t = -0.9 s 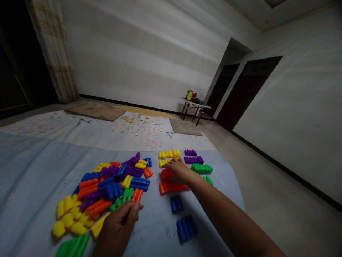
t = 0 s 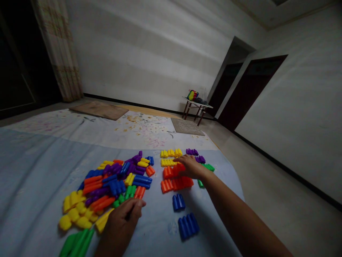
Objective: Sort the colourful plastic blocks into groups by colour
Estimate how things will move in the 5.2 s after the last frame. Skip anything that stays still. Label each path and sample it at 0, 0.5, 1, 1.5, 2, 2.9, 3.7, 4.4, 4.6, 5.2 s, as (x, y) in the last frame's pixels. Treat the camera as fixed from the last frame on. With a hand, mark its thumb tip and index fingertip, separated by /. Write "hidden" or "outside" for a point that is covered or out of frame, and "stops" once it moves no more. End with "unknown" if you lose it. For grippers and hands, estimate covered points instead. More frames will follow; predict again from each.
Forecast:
small orange plastic block: (150, 171) (150, 170) (156, 191) (156, 206) (156, 207) (180, 183) hidden hidden hidden hidden
small orange plastic block: (139, 193) (139, 193) (139, 193) (139, 193) (139, 193) (139, 193) (145, 197) (170, 177) (174, 177) (172, 183)
left hand: (142, 202)/(142, 208) (151, 210)/(151, 221) (147, 205)/(147, 215) (146, 204)/(147, 208) (146, 203)/(145, 210) (155, 215)/(152, 227) (152, 219)/(149, 230) (131, 197)/(132, 187) stops
right hand: (179, 173)/(173, 161) (148, 172)/(151, 167) (153, 194)/(154, 180) (159, 209)/(156, 200) (157, 213)/(151, 199) (176, 190)/(170, 179) (144, 202)/(145, 189) (167, 185)/(162, 171) (175, 184)/(169, 172) (171, 190)/(164, 181)

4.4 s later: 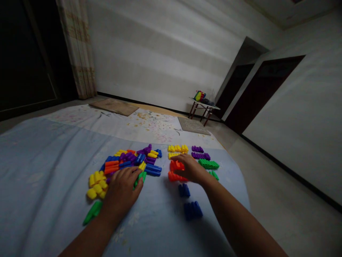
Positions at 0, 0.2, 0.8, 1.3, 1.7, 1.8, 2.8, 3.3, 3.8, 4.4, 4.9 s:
small orange plastic block: (176, 166) (180, 168) (178, 173) (173, 175) (180, 174) (180, 174) hidden hidden hidden hidden hidden
long orange plastic block: (122, 183) (122, 183) (122, 183) (122, 183) (122, 183) (122, 183) (122, 183) (122, 183) (126, 198) (156, 183) (162, 195)
pile of mixed colourful blocks: (125, 164) (125, 164) (125, 164) (125, 164) (125, 164) (125, 164) (125, 172) (126, 172) (129, 169) stops
left hand: (143, 180)/(143, 172) (143, 180)/(143, 173) (143, 180)/(143, 173) (143, 179)/(142, 174) (144, 179)/(142, 174) (143, 179)/(142, 173) (102, 165)/(103, 160) (110, 167)/(113, 161) (90, 157)/(101, 155) (89, 160)/(102, 159) (87, 160)/(102, 160)
right hand: (174, 173)/(169, 161) (180, 174)/(176, 163) (177, 179)/(171, 170) (172, 180)/(166, 172) (181, 178)/(176, 172) (181, 178)/(176, 172) (150, 164)/(150, 154) (136, 176)/(133, 165) (125, 207)/(121, 190) (159, 187)/(154, 182) (172, 194)/(157, 188)

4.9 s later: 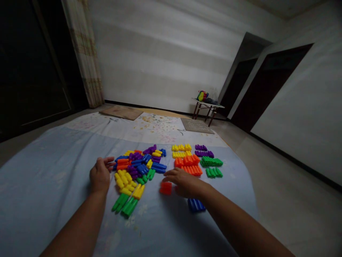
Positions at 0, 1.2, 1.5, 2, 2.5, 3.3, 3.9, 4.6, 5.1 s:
long orange plastic block: (166, 188) (180, 160) (180, 160) (180, 160) (180, 160) (180, 160) (180, 160) (180, 160) hidden
long yellow plastic block: (138, 191) (138, 191) (138, 191) (138, 191) (140, 194) (153, 196) (182, 146) (182, 153) (183, 154)
right hand: (176, 188)/(162, 183) (182, 165)/(179, 153) (182, 163)/(178, 156) (159, 177)/(154, 170) (139, 202)/(137, 193) (155, 206)/(151, 190) (183, 151)/(178, 144) (186, 151)/(179, 150) (160, 165)/(158, 162)

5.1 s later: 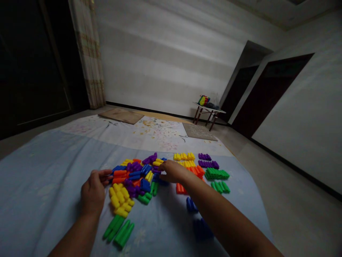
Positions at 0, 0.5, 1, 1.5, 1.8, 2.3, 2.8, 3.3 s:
long blue plastic block: (162, 178) (161, 184) (159, 180) (169, 192) (169, 201) (180, 187) (187, 203) hidden
left hand: (97, 172)/(110, 172) (97, 173)/(110, 172) (147, 185)/(149, 173) (147, 184)/(146, 174) (147, 183)/(144, 174) (145, 181)/(143, 174) (146, 180)/(143, 173) (152, 185)/(149, 175)
right hand: (161, 178)/(159, 174) (167, 187)/(159, 179) (160, 187)/(153, 176) (174, 196)/(163, 189) (173, 201)/(169, 190) (183, 198)/(177, 182) (190, 212)/(183, 199) (156, 198)/(159, 175)

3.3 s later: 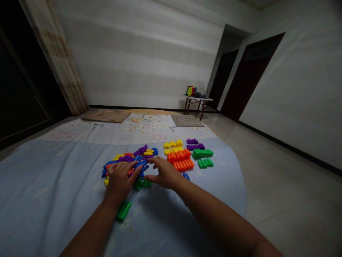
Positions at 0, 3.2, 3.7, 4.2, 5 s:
long green plastic block: (124, 211) (124, 211) (124, 211) (124, 211) (140, 202)
long green plastic block: (114, 210) (114, 210) (114, 210) (114, 210) (138, 201)
left hand: (142, 170)/(139, 164) (95, 168)/(106, 168) stops

